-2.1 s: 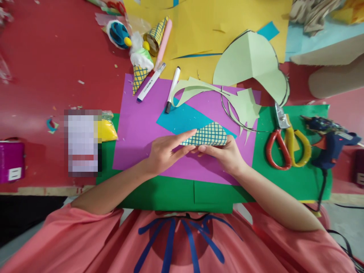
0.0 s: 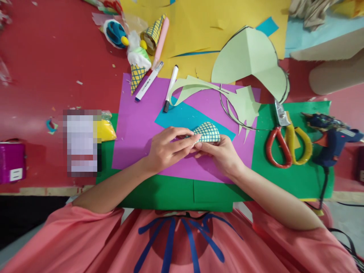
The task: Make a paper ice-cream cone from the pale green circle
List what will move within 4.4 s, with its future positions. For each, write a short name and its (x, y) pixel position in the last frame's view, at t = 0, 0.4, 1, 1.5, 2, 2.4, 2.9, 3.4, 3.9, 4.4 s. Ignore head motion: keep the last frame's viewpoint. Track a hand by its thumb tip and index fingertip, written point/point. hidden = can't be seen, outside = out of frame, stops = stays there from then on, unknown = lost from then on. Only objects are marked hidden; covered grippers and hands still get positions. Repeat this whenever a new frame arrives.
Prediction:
pale green paper cone with blue grid pattern: (205, 133) (204, 132) (207, 133) (207, 132) (209, 129) (208, 131) (210, 129) (209, 136) (205, 137) (197, 125)
left hand: (189, 142)/(199, 138) (189, 144)/(196, 142) (189, 141)/(196, 138) (187, 141)/(195, 134) (183, 136)/(191, 132) (185, 135)/(186, 131) (183, 135)/(186, 127) (187, 144)/(193, 135) (188, 145)/(193, 137) (182, 130)/(183, 121)
right hand: (196, 143)/(194, 142) (197, 143)/(193, 142) (198, 142)/(195, 138) (198, 142)/(195, 137) (203, 137)/(201, 135) (201, 139)/(199, 137) (201, 139)/(199, 134) (202, 152)/(192, 144) (201, 147)/(191, 143) (216, 124)/(211, 130)

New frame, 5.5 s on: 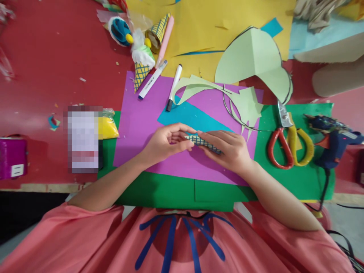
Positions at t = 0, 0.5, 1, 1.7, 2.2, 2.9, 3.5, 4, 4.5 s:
pale green paper cone with blue grid pattern: (202, 143) (208, 147) (204, 147) (204, 146) (203, 144) (203, 145) (200, 144) (197, 143) (202, 147)
left hand: (195, 143)/(194, 135) (189, 148)/(194, 145) (191, 149)/(195, 148) (192, 147)/(196, 143) (190, 148)/(192, 144) (190, 145)/(192, 145) (192, 145)/(194, 145) (191, 145)/(194, 144) (191, 147)/(195, 147)
right hand: (204, 147)/(197, 136) (202, 152)/(195, 140) (199, 152)/(195, 140) (202, 148)/(199, 144) (204, 146)/(202, 144) (202, 148)/(201, 144) (201, 148)/(198, 144) stops

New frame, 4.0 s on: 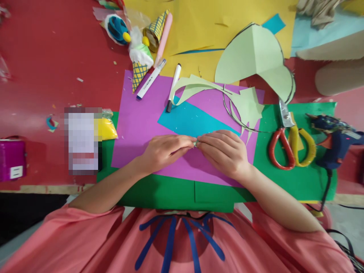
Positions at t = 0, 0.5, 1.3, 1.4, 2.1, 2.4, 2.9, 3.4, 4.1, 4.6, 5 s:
pale green paper cone with blue grid pattern: (197, 144) (202, 148) (207, 148) (207, 148) (207, 150) (207, 150) (204, 148) (200, 148) (203, 146) (205, 145) (206, 126)
left hand: (190, 147)/(194, 145) (190, 148)/(194, 148) (191, 151)/(195, 149) (191, 151)/(195, 150) (193, 150)/(196, 146) (193, 150)/(195, 147) (190, 147)/(193, 148) (192, 150)/(194, 149) (187, 153)/(194, 151) (187, 154)/(193, 154) (180, 141)/(190, 141)
right hand: (203, 150)/(196, 148) (201, 150)/(197, 147) (199, 151)/(198, 141) (199, 152)/(198, 144) (200, 153)/(199, 148) (200, 154)/(199, 148) (202, 151)/(200, 146) (202, 151)/(198, 149) (204, 149)/(199, 144) (208, 148)/(203, 153) (216, 135)/(211, 121)

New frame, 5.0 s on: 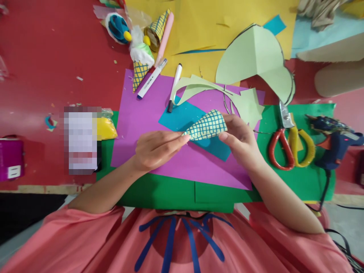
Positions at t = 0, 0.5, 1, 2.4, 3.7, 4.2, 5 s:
pale green paper cone with blue grid pattern: (207, 127) (208, 138) (209, 137) (210, 135) (198, 162) (202, 159) (191, 149)
left hand: (181, 142)/(191, 141) (193, 144)/(196, 141) (193, 145)/(194, 140) (195, 147)/(208, 134) (195, 140)/(192, 132) (191, 135)/(188, 137) (198, 152)/(196, 144)
right hand: (217, 136)/(212, 121) (203, 145)/(196, 141) (203, 149)/(198, 132) (200, 143)/(197, 129) (195, 147)/(196, 137) (200, 145)/(202, 131) (206, 147)/(207, 137)

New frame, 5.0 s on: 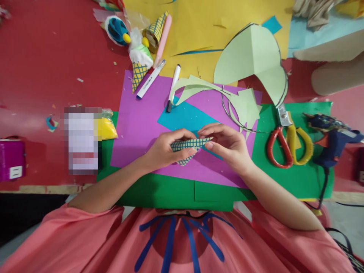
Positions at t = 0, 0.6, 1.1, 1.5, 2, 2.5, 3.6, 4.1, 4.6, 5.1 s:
pale green paper cone with blue grid pattern: (189, 147) (189, 147) (201, 131) (185, 141) (184, 139) (193, 127) (186, 137) (186, 125) stops
left hand: (197, 150)/(195, 143) (192, 148)/(195, 142) (170, 153)/(175, 129) (196, 152)/(182, 108) (192, 148)/(185, 110) (184, 140)/(177, 137) (187, 144)/(184, 156) (181, 125)/(186, 135) (183, 126)/(189, 133) (183, 125)/(188, 133)
right hand: (204, 145)/(205, 135) (201, 148)/(200, 140) (226, 121)/(221, 119) (208, 137)/(206, 131) (209, 141)/(207, 136) (219, 136)/(221, 132) (219, 147)/(211, 147) (273, 143)/(292, 122) (315, 148)/(333, 152) unknown

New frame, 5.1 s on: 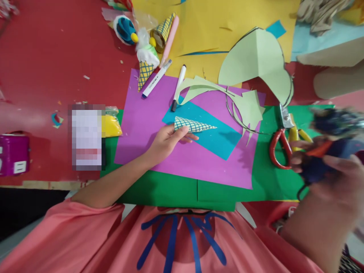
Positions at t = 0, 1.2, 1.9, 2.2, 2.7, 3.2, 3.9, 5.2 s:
dark blue hot glue gun: hidden (245, 148) (249, 148) (241, 151) (244, 149) (266, 145) (317, 147) (317, 147)
left hand: (190, 125)/(193, 132) (192, 126)/(196, 133) (192, 127)/(196, 134) (192, 128)/(196, 135) (191, 129)/(195, 137) (190, 125)/(193, 133) (186, 119)/(186, 127) (195, 133)/(190, 134)

